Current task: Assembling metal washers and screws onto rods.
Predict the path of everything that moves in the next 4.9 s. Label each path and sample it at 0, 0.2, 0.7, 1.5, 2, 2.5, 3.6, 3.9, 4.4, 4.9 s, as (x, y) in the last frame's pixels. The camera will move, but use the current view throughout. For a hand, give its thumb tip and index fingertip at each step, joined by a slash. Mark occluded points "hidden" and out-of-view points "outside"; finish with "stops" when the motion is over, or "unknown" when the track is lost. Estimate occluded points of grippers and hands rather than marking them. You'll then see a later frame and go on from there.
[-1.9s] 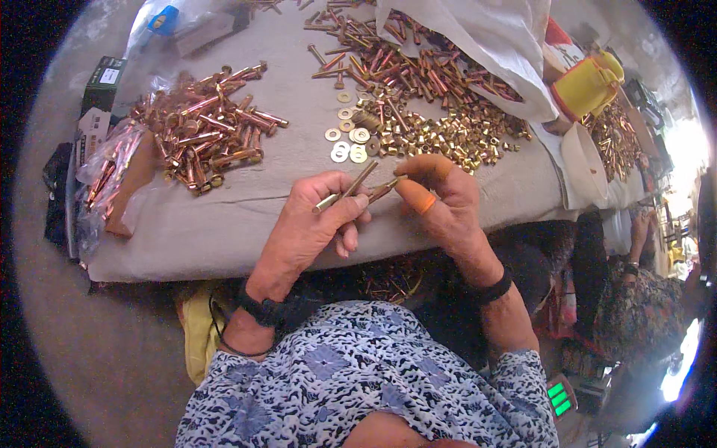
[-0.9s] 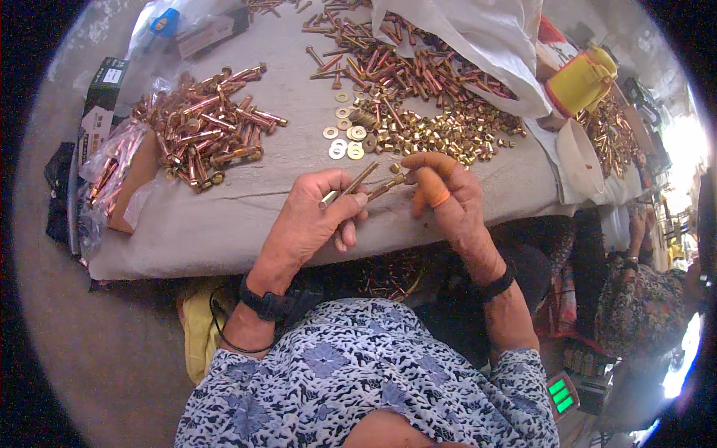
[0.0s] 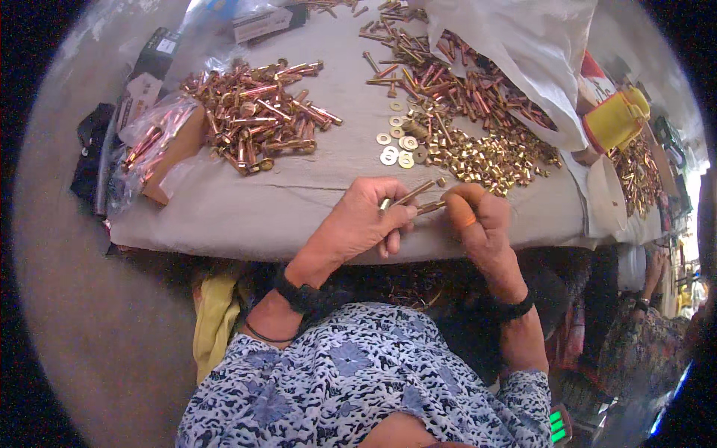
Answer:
long brass bolt: (414, 193) (414, 192) (416, 192) (415, 192) (415, 196) (413, 197) (385, 183) (377, 180) (408, 197) (411, 197)
long brass bolt: (385, 205) (384, 206) (385, 205) (383, 203) (381, 208) (378, 208) (345, 197) (336, 194) (357, 210) (349, 196)
left hand: (415, 212)/(413, 217) (415, 211)/(412, 216) (416, 213)/(413, 219) (418, 213)/(412, 219) (414, 214)/(412, 218) (414, 215)/(410, 221) (239, 86)/(251, 91) (370, 187)/(379, 210) (400, 206)/(404, 229) (397, 201)/(403, 225)
right hand: (449, 204)/(447, 197) (451, 208)/(444, 202) (447, 203)/(445, 199) (453, 197)/(458, 201) (450, 207)/(454, 204) (452, 209)/(457, 205) (394, 167)/(391, 149) (414, 171)/(416, 162) (426, 188)/(423, 178) (424, 204)/(426, 180)

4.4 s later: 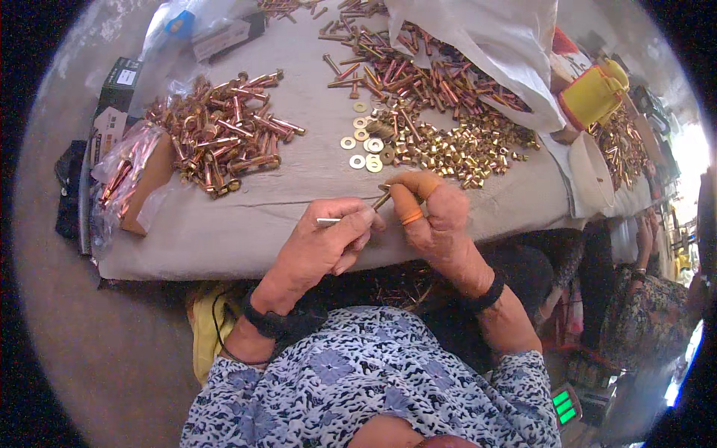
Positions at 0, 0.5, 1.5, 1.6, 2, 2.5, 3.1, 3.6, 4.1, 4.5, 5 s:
long brass bolt: (379, 203) (381, 202) (376, 177) (381, 177) (380, 171) (389, 183) (364, 176) (344, 171) (367, 174) (376, 176) hidden
long brass bolt: (328, 222) (318, 209) (324, 208) (326, 207) (335, 205) (346, 216) hidden hidden hidden hidden hidden
flat brass washer: (387, 188) (390, 188) (371, 187) (374, 187) (369, 178) (375, 189) hidden hidden hidden hidden hidden
copper-coloured metal sleeve: hidden hidden hidden hidden (425, 154) (423, 175) (380, 172) (344, 171) (365, 176) hidden hidden
left hand: (372, 213)/(379, 235) (367, 208)/(376, 231) (370, 192)/(375, 204) (371, 189)/(376, 200) (367, 188)/(372, 193) (371, 194)/(368, 189) (366, 199)/(368, 187) (333, 179)/(339, 176) (357, 190)/(356, 191) (366, 191)/(354, 206) (363, 195)/(354, 185)
right hand: (397, 191)/(393, 181) (397, 207)/(395, 183) (454, 106)/(466, 105) (459, 108)/(471, 106) (447, 160)/(451, 148) (440, 182)/(446, 174) (396, 202)/(406, 199) (396, 186)/(406, 182) (400, 182)/(396, 171) (398, 173)/(394, 161) (373, 166)/(395, 171)

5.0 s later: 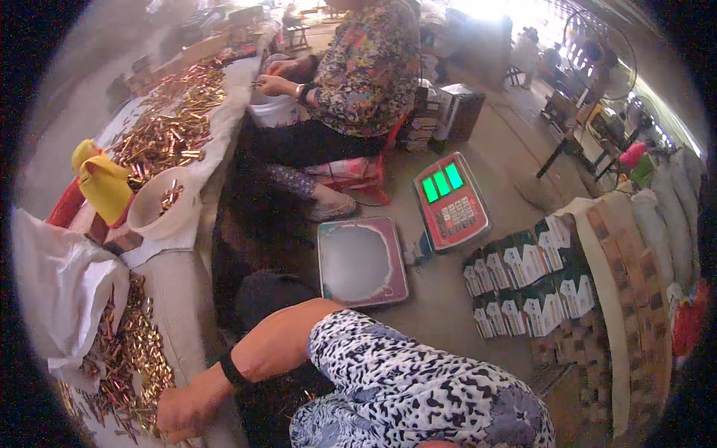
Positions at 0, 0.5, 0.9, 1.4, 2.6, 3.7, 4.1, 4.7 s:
long brass bolt: hidden hidden hidden hidden outside hidden outside (190, 447)
right hand: (179, 443)/(180, 425) (182, 445)/(182, 424) outside/(184, 425) (180, 447)/(178, 428) (176, 431)/(173, 428) (170, 419)/(161, 420) (186, 432)/(182, 431) (177, 435)/(171, 435)

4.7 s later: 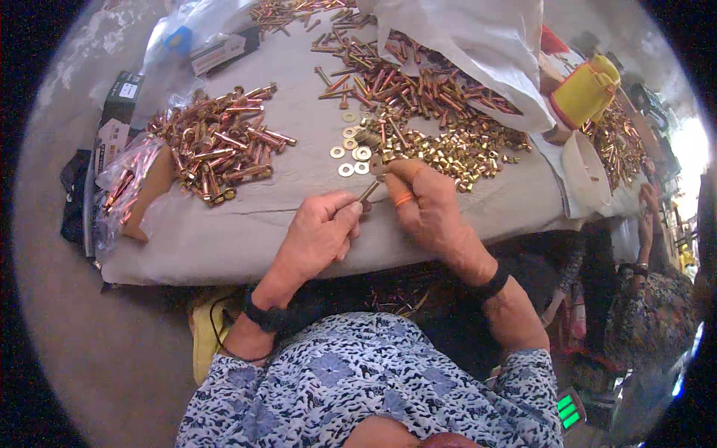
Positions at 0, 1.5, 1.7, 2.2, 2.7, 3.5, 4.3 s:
long brass bolt: (367, 193) (366, 176) (371, 181) (376, 185) (383, 188) (392, 195) (396, 192)
flat brass washer: (381, 177) (356, 184) (361, 188) (362, 191) (371, 193) (377, 198) (379, 197)
copper-coloured metal sleeve: hidden hidden hidden hidden hidden (418, 189) (398, 191)
left hand: (359, 206)/(367, 218) (350, 188)/(358, 192) (354, 192)/(361, 193) (354, 196)/(363, 196) (364, 198)/(371, 200) (369, 204)/(372, 204) (374, 201)/(379, 207)
right hand: (390, 181)/(386, 171) (445, 135)/(451, 123) (445, 132)/(450, 128) (443, 137)/(439, 125) (442, 134)/(442, 123) (424, 188)/(419, 180) (428, 195)/(421, 178)

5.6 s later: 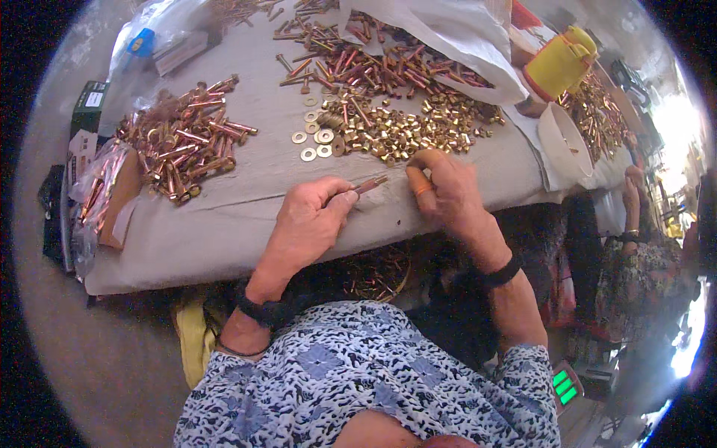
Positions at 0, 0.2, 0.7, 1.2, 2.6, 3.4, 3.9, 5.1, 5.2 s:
long brass bolt: (369, 186) (370, 185) (369, 188) (371, 193) (370, 187) (369, 188) (373, 184) (354, 167) (356, 169)
copper-coloured metal sleeve: (366, 187) (369, 187) (369, 188) (370, 193) (369, 187) (369, 188) (369, 185) (353, 169) (355, 170)
small brass cone nut: hidden (407, 167) (389, 182) (388, 188) (387, 180) (386, 182) (388, 176) (383, 157) (384, 157)
left hand: (352, 196)/(354, 203) (352, 199)/(352, 200) (353, 199)/(350, 202) (355, 201)/(351, 202) (352, 195)/(348, 198) (352, 199)/(349, 203) (353, 197)/(350, 201) (342, 181)/(344, 192) (343, 182)/(346, 192)
right hand: (415, 171)/(418, 165) (409, 177)/(409, 162) (399, 191)/(391, 177) (394, 192)/(391, 180) (392, 176)/(393, 178) (391, 184)/(394, 174) (398, 178)/(404, 174) (394, 169)/(386, 150) (392, 170)/(384, 151)

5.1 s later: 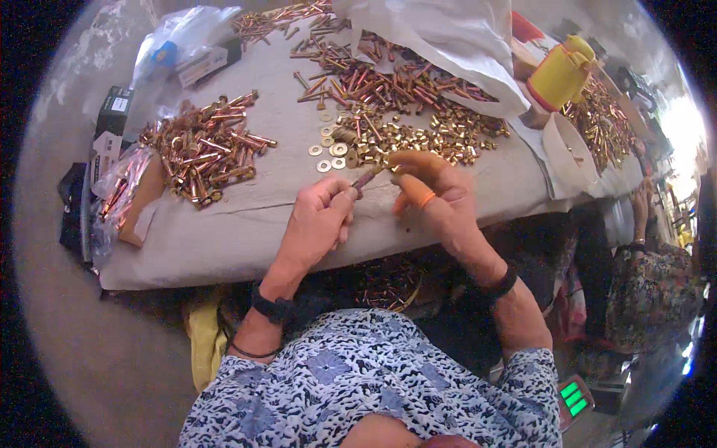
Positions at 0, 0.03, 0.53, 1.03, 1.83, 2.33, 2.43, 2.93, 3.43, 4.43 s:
long brass bolt: (366, 178) (368, 179) (373, 191) (383, 197) hidden hidden hidden hidden hidden hidden
copper-coloured metal sleeve: (365, 179) (367, 180) (373, 191) (382, 197) hidden hidden hidden hidden hidden hidden
small brass cone nut: (392, 168) (394, 168) (387, 184) (399, 190) hidden hidden hidden hidden hidden hidden
small bunch of brass bolts: hidden hidden hidden hidden hidden hidden hidden hidden (362, 114) (322, 169)
left hand: (355, 191)/(357, 201) (356, 192)/(358, 202) (361, 201)/(362, 210) (368, 209)/(367, 219) (186, 106)/(184, 82) (333, 125)/(372, 111) (336, 122)/(373, 112) (349, 122)/(361, 121) (346, 120)/(338, 115) (318, 180)/(320, 194)
right hand: (403, 179)/(395, 162) (400, 180)/(393, 163) (395, 175)/(402, 185) (400, 192)/(403, 190) (386, 207)/(393, 205) (385, 215)/(394, 211) (387, 217)/(394, 212) (381, 216)/(387, 211) (383, 216)/(385, 207) (361, 170)/(355, 152)

